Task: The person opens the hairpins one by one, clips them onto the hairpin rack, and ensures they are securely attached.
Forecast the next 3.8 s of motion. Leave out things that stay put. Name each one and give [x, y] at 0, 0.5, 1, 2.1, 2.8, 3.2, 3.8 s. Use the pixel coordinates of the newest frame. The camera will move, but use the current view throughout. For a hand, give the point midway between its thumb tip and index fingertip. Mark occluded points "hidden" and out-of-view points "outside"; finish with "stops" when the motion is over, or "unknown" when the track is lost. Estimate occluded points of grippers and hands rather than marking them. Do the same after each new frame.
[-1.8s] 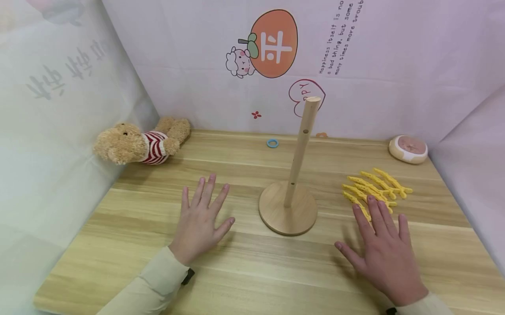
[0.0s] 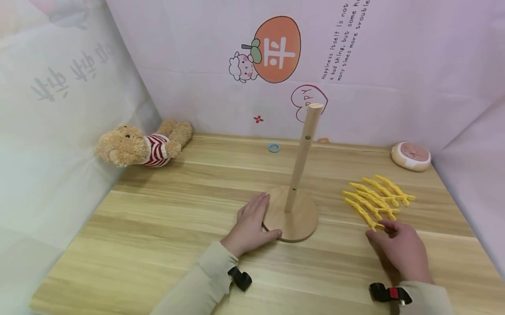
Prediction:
yellow hair clip: [362, 213] [357, 206] [330, 211] [311, 214] [308, 213] [307, 213] [300, 212]
right hand: [377, 225] [372, 219] [347, 222] [327, 225] [325, 220] [323, 218] [319, 219]

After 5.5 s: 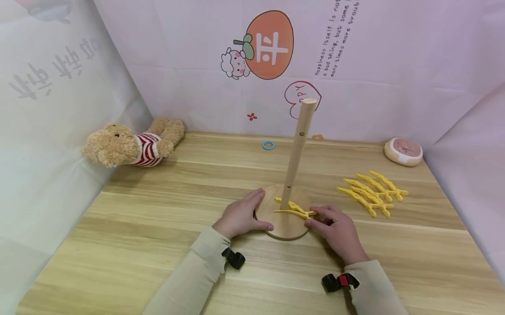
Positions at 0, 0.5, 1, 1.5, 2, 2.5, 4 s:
right hand: [312, 214] [304, 214] [305, 212] [318, 207] [338, 205] [361, 200] [366, 211]

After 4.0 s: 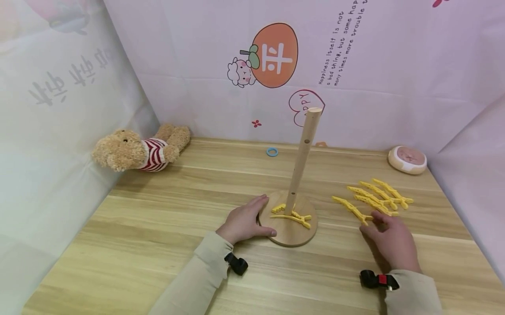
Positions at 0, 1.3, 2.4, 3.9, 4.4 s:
yellow hair clip: [353, 209] [326, 205] [311, 213] [301, 210] [294, 210]
right hand: [370, 218] [346, 215] [330, 224] [323, 216] [315, 217]

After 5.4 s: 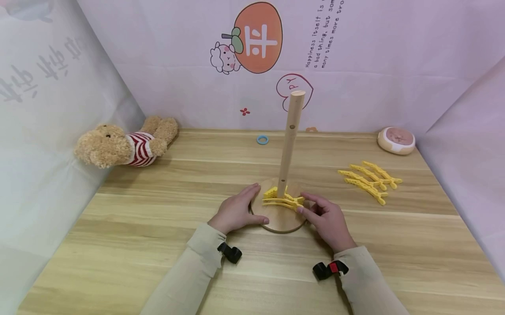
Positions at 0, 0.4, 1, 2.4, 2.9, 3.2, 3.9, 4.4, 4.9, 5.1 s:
yellow hair clip: [366, 187] [366, 187] [366, 187] [362, 189] [347, 181] [326, 186] [308, 194] [300, 196] [294, 196] [292, 196]
right hand: [304, 201] [319, 196] [352, 192] [379, 199] [363, 191] [346, 196] [328, 205] [320, 207] [316, 205] [316, 202]

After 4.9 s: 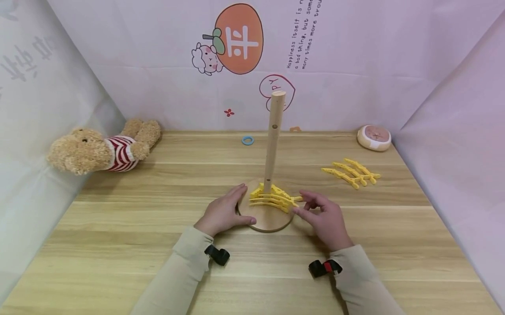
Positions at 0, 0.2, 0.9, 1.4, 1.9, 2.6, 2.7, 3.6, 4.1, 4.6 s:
right hand: [300, 202] [301, 199] [291, 199] [292, 196] [292, 196] [292, 197] [292, 197] [335, 178] [353, 178] [355, 183]

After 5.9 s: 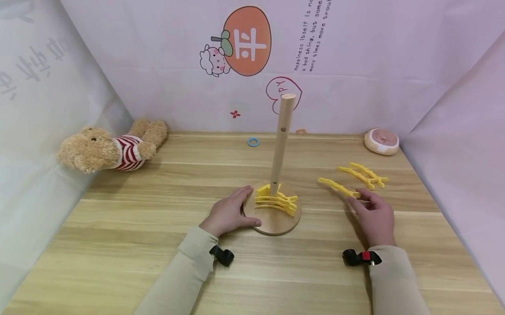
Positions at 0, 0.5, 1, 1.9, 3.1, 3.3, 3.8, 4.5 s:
yellow hair clip: [339, 187] [315, 185] [303, 190] [285, 193] [278, 192] stops
right hand: [357, 193] [335, 195] [325, 198] [306, 201] [299, 198] [305, 193] [320, 192] [352, 189]

